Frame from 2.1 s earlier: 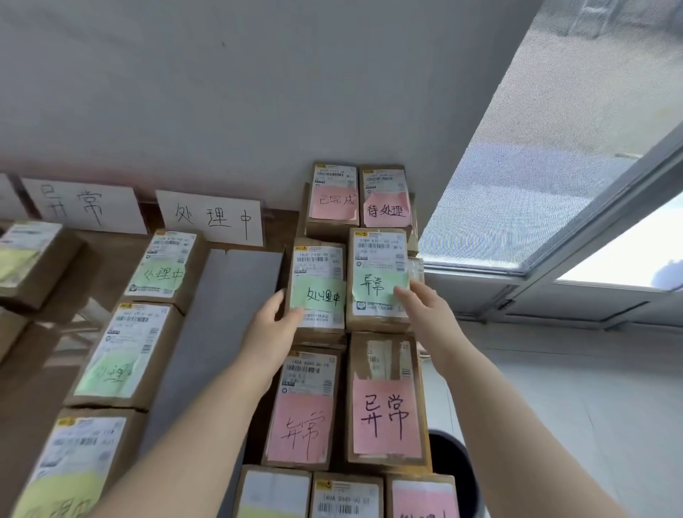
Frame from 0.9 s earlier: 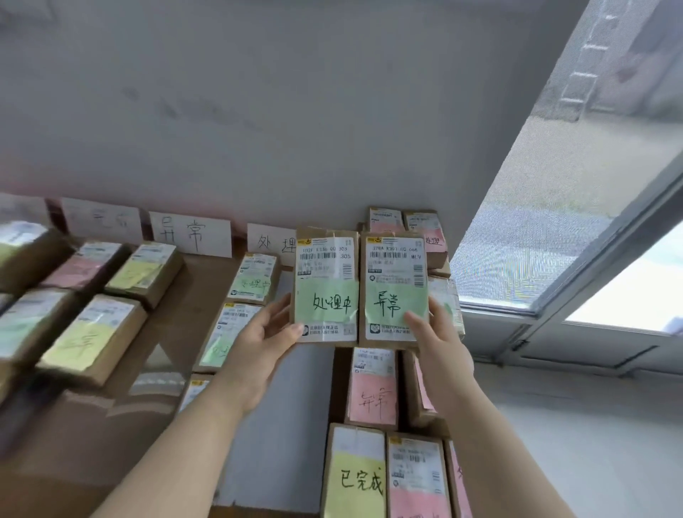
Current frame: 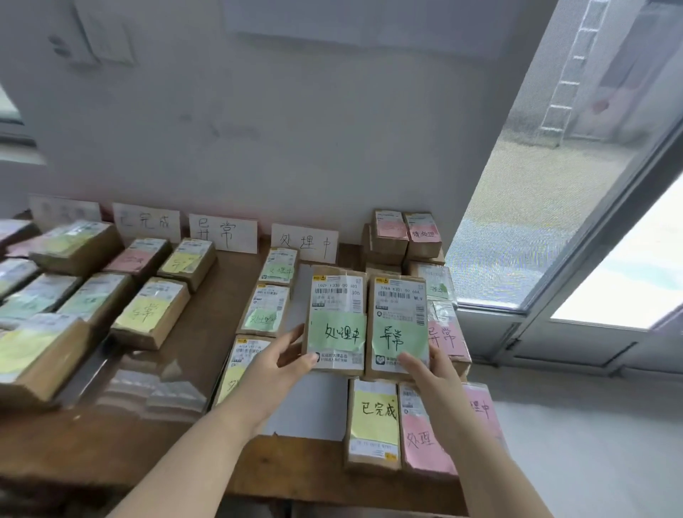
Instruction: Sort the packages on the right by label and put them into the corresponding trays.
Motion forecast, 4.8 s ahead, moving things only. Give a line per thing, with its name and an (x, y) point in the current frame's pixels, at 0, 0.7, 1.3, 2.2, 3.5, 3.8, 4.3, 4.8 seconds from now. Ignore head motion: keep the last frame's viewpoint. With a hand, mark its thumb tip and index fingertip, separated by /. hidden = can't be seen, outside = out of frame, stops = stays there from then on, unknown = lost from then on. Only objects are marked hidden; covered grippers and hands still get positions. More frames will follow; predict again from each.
small box with green 处理中 note: (336, 323) (299, 331) (325, 284) (329, 273) stops
box with green 异常 note: (398, 326) (367, 325) (366, 280) (371, 278) (255, 371) (216, 368) (141, 390) (117, 385)
left hand: (321, 350)/(314, 323) (282, 354)/(280, 344) (311, 284)/(308, 273) (333, 300)/(338, 281) (213, 438)/(193, 375) (159, 424)/(146, 365) (70, 425)/(77, 377) (47, 436)/(72, 390)
right hand: (396, 355)/(405, 339) (380, 338)/(388, 326) (367, 284)/(368, 282) (368, 278)/(374, 280) (254, 421)/(275, 384) (200, 410)/(228, 376) (105, 421)/(134, 396) (83, 425)/(112, 390)

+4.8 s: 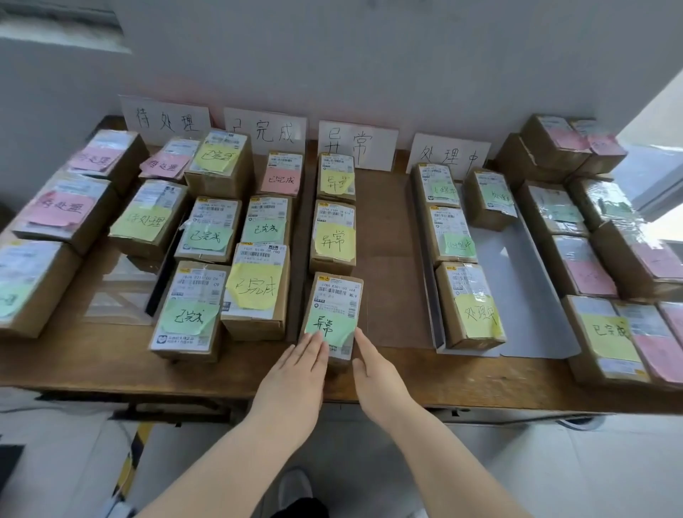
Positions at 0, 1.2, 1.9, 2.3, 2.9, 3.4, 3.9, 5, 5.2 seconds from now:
box with pink 处理中 note below shipping label: (653, 342) (653, 342) (653, 342) (653, 342) (653, 342) (653, 342) (653, 342) outside outside
box with pink 处理中 note above shipping label: (676, 320) (676, 320) (676, 320) (676, 320) (676, 320) (676, 320) outside outside outside
left hand: (323, 368)/(329, 324) (572, 400)/(543, 327) outside outside (680, 305)/(659, 273) (670, 325)/(641, 293) outside/(669, 339) outside outside
right hand: (356, 357)/(357, 322) (579, 396)/(591, 342) outside outside outside outside outside outside outside

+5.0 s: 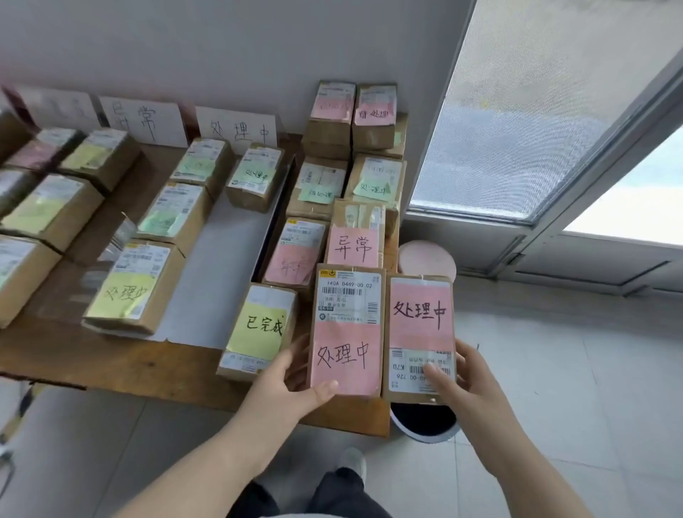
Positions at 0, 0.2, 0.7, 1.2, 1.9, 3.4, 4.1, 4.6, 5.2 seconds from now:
box with pink 处理中 note below shipping label: (347, 332) (306, 310) (44, 289) outside (90, 229) (169, 274) (196, 294) stops
box with pink 处理中 note above shipping label: (420, 337) (386, 316) (155, 294) (79, 312) (216, 239) (234, 221) stops
left hand: (347, 380)/(321, 338) (294, 365)/(281, 325) outside outside (59, 260)/(75, 249) (139, 298)/(153, 290) (153, 313)/(178, 286) (100, 289)/(117, 246) outside
right hand: (424, 369)/(434, 338) (389, 354)/(406, 312) (129, 350)/(167, 286) (53, 360)/(81, 315) (212, 250)/(226, 240) (162, 285)/(183, 260) (186, 311)/(207, 288) (140, 302)/(170, 260) outside/(37, 350)

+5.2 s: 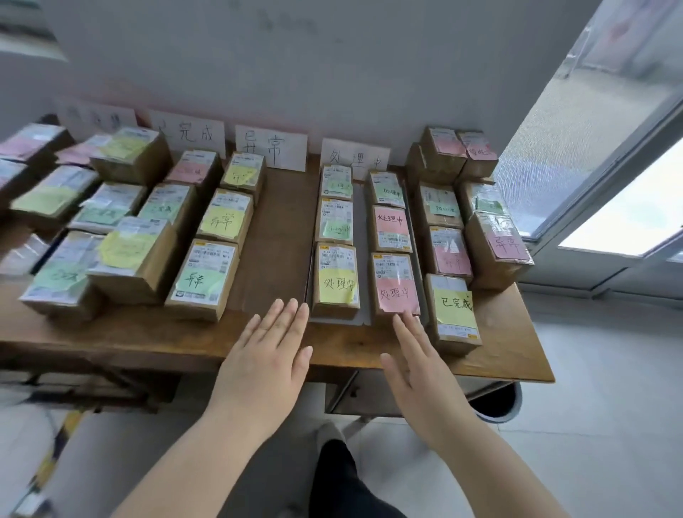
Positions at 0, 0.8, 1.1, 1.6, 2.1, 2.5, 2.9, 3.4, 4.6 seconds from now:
box with pink 待处理 note: (478, 147) (478, 147) (478, 147) (478, 147) (478, 147) (478, 147) (478, 147) (478, 147) (509, 148)
left hand: (304, 345)/(295, 312) (511, 358)/(486, 300) (583, 369)/(542, 316) (546, 343)/(508, 300) (493, 246)/(486, 215) (471, 225)/(467, 197) (470, 192)/(463, 169) (453, 148)/(435, 135) (456, 174)/(451, 152)
right hand: (381, 350)/(393, 306) (580, 394)/(581, 352) (629, 383)/(619, 344) (590, 354)/(577, 323) (541, 257)/(540, 230) (526, 235)/(528, 212) (522, 197)/(523, 180) (498, 151)/(497, 158) (528, 170)/(539, 149)

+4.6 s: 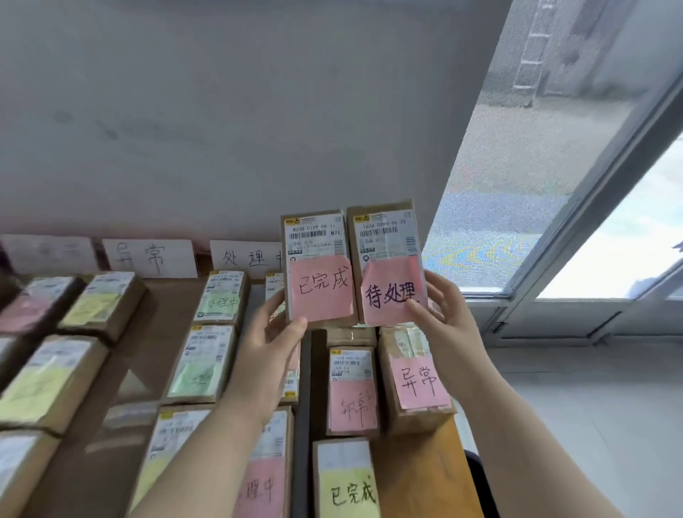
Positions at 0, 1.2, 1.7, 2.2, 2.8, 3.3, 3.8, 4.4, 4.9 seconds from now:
box with pink 已完成 note: (318, 268) outside outside outside outside outside outside outside outside
box with pink 待处理 note: (387, 264) (473, 510) outside outside outside outside outside outside outside
left hand: (304, 322)/(296, 291) outside outside outside outside outside outside outside outside
right hand: (404, 304)/(417, 273) outside/(502, 517) outside outside outside outside outside outside outside

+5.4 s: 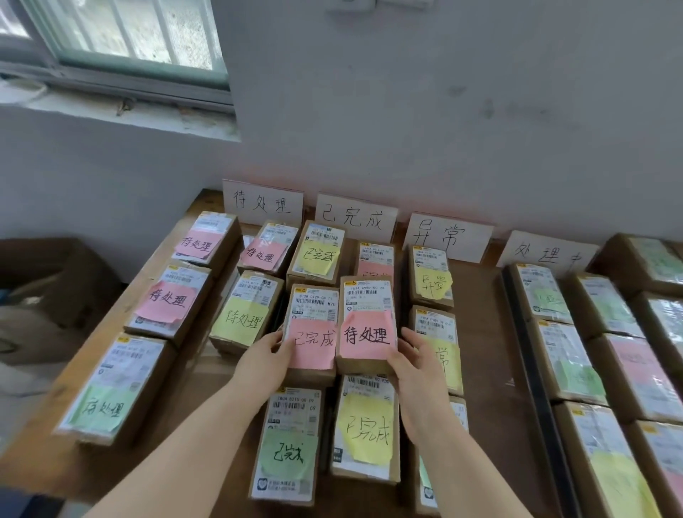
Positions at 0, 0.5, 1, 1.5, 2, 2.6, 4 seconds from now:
box with pink 已完成 note: (313, 330) (300, 329) stops
box with pink 待处理 note: (367, 323) (359, 325) (326, 311) (163, 351) (170, 414) (179, 407) outside
left hand: (290, 334)/(282, 327) (277, 334)/(272, 322) (280, 338)/(283, 305) (145, 373)/(154, 330) (143, 439)/(157, 395) (165, 426)/(189, 376) outside
right hand: (383, 348)/(397, 326) (374, 354)/(384, 333) (351, 340)/(364, 319) (190, 391)/(203, 365) (180, 460)/(198, 429) (206, 434)/(242, 397) outside

